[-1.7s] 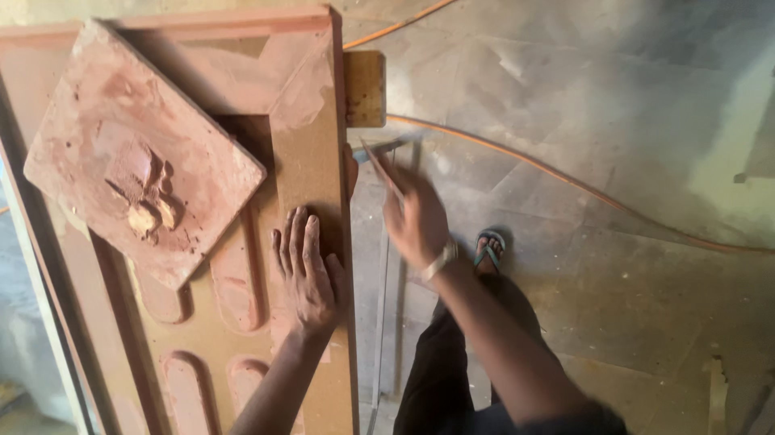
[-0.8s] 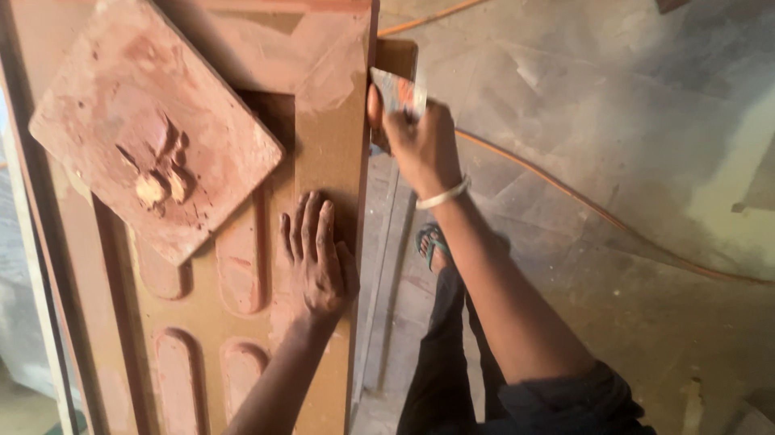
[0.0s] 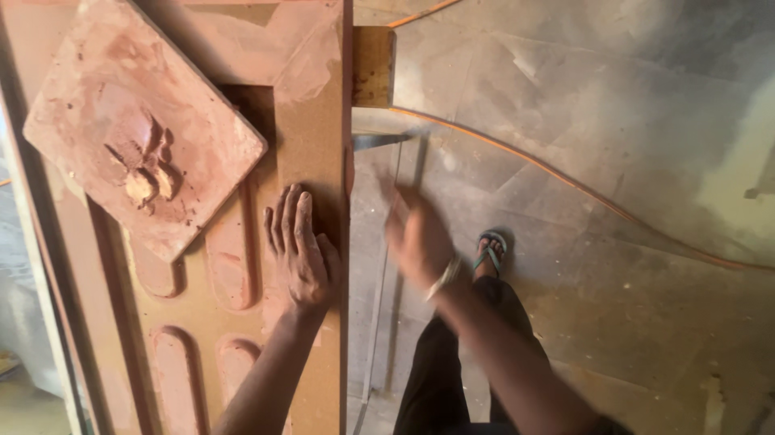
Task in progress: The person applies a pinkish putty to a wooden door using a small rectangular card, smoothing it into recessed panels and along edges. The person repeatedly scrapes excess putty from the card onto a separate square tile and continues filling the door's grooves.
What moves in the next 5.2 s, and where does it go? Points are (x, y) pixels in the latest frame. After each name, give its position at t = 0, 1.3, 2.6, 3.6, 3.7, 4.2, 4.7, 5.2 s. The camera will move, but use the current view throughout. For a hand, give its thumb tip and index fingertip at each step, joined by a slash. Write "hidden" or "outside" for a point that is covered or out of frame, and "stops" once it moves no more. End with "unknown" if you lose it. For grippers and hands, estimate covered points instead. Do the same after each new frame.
small rectangular putty card: (389, 190) (420, 6) (458, 71) (386, 213) (376, 292) (386, 281) (363, 349) (392, 312)
left hand: (318, 231)/(303, 193) (333, 215)/(311, 166) (338, 216)/(315, 162) (319, 216)/(294, 171) (310, 210)/(290, 168) (318, 317)/(305, 287) (317, 304)/(299, 269) (320, 296)/(295, 259)
right hand: (394, 212)/(386, 179) (443, 19)/(426, 5) (487, 75)/(438, 65) (406, 237)/(371, 215) (400, 307)/(367, 282) (392, 289)/(377, 262) (375, 354)/(373, 348) (396, 313)/(385, 277)

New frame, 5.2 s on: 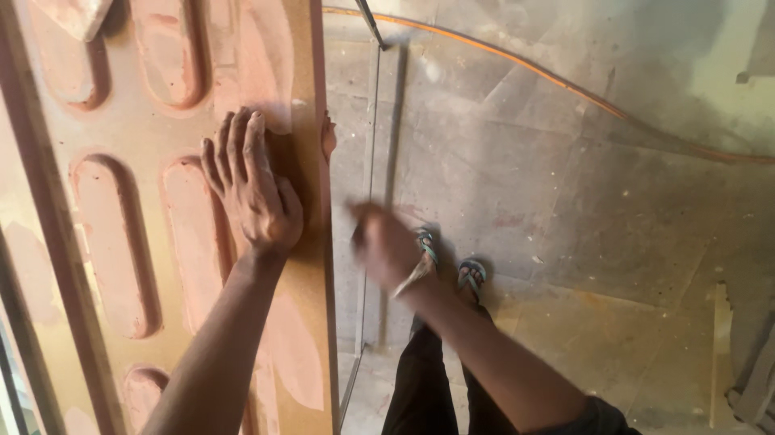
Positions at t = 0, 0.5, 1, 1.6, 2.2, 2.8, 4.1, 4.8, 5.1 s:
small rectangular putty card: (357, 220) (335, 259) outside outside outside outside (438, 61) (392, 120) (384, 3)
left hand: (279, 175)/(253, 113) (261, 147)/(231, 75) (303, 172)/(280, 118) (312, 145)/(297, 86) (306, 140)/(298, 78) (309, 126)/(298, 66) (317, 132)/(298, 84) (318, 122)/(299, 73) (317, 119)/(296, 71)
right hand: (363, 220)/(349, 181) (348, 279)/(329, 252) outside outside outside outside (439, 66)/(434, 75) (393, 126)/(379, 91) (390, 23)/outside

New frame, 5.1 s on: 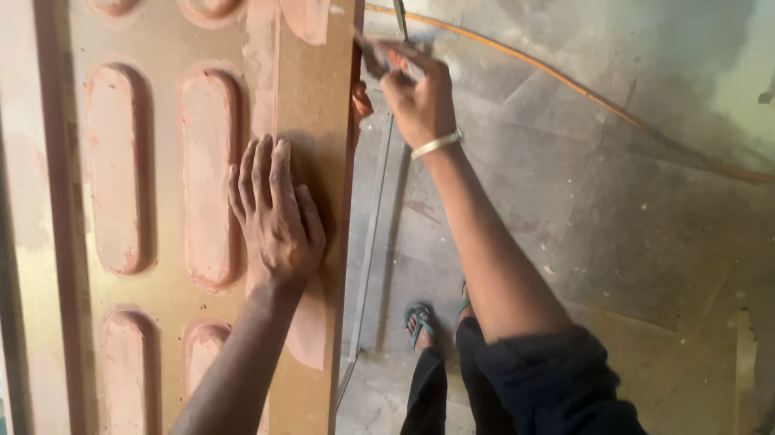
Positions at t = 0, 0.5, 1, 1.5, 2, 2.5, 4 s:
small rectangular putty card: (381, 56) (379, 223) (361, 188) (348, 341) (345, 287) outside outside
left hand: (299, 186)/(278, 141) (288, 179)/(260, 133) (285, 352)/(269, 320) (258, 340)/(236, 306) (252, 317)/(234, 285) (215, 340)/(174, 317) outside
right hand: (388, 75)/(370, 45) (379, 245)/(371, 229) (373, 194)/(357, 170) (364, 357)/(349, 336) (347, 294)/(337, 278) outside outside

